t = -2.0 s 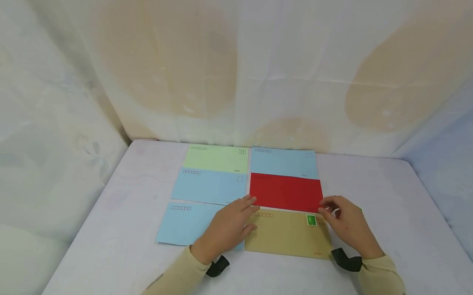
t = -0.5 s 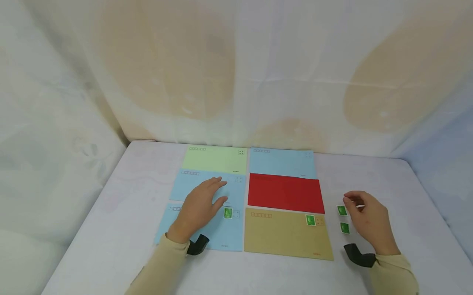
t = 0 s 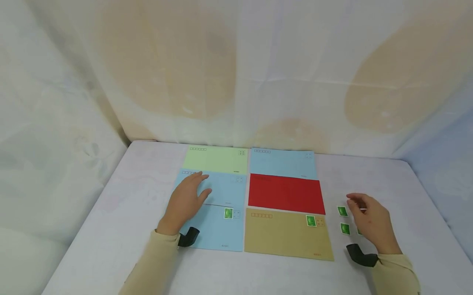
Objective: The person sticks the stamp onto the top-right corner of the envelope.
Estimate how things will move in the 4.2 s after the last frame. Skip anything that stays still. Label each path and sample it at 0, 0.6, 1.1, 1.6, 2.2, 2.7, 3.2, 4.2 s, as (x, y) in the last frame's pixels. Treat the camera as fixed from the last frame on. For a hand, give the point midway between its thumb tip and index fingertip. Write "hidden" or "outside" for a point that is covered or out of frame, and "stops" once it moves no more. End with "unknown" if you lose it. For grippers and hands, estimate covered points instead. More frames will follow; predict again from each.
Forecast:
green postage stamp: (342, 211) (342, 211) (342, 211) (342, 211) (343, 211) (343, 211) (343, 208) (335, 204)
left hand: (212, 185) (203, 184) (198, 186) stops
right hand: (353, 200) (350, 206) (351, 208) (350, 209) (351, 211) (352, 210) (352, 206) (343, 202)

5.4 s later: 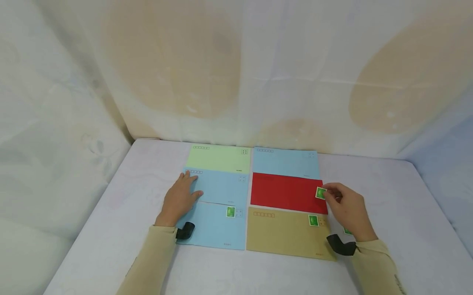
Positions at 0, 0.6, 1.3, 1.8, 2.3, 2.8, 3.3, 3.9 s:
green postage stamp: (321, 193) (308, 186) (294, 183) (285, 181) (278, 180) (268, 179) (261, 176) hidden
right hand: (328, 191) (315, 184) (301, 180) (291, 178) (283, 178) (274, 176) (266, 173) unknown

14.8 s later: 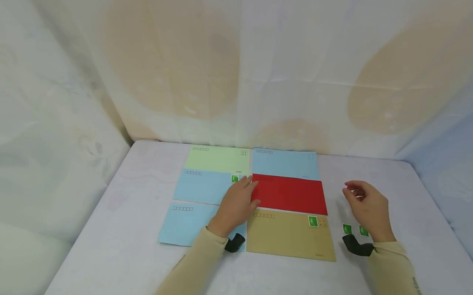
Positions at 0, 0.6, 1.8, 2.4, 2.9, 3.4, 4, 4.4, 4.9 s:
green postage stamp: hidden (360, 213) (360, 213) (360, 213) (360, 213) (360, 212) (359, 209) (357, 206) (349, 201)
left hand: (261, 192) (269, 195) (270, 201) unknown
right hand: (350, 187) (366, 196) (367, 208) (367, 211) (368, 210) (370, 208) (370, 205) (365, 203) (357, 198)

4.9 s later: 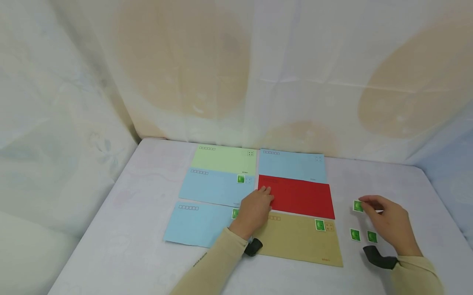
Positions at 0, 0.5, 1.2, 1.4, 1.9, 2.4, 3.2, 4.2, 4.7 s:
green postage stamp: (358, 206) (349, 199) (339, 194) (335, 192) (326, 190) (320, 187) (315, 186) stops
right hand: (366, 203) (358, 197) (347, 191) (343, 189) (334, 185) (329, 183) (323, 181) stops

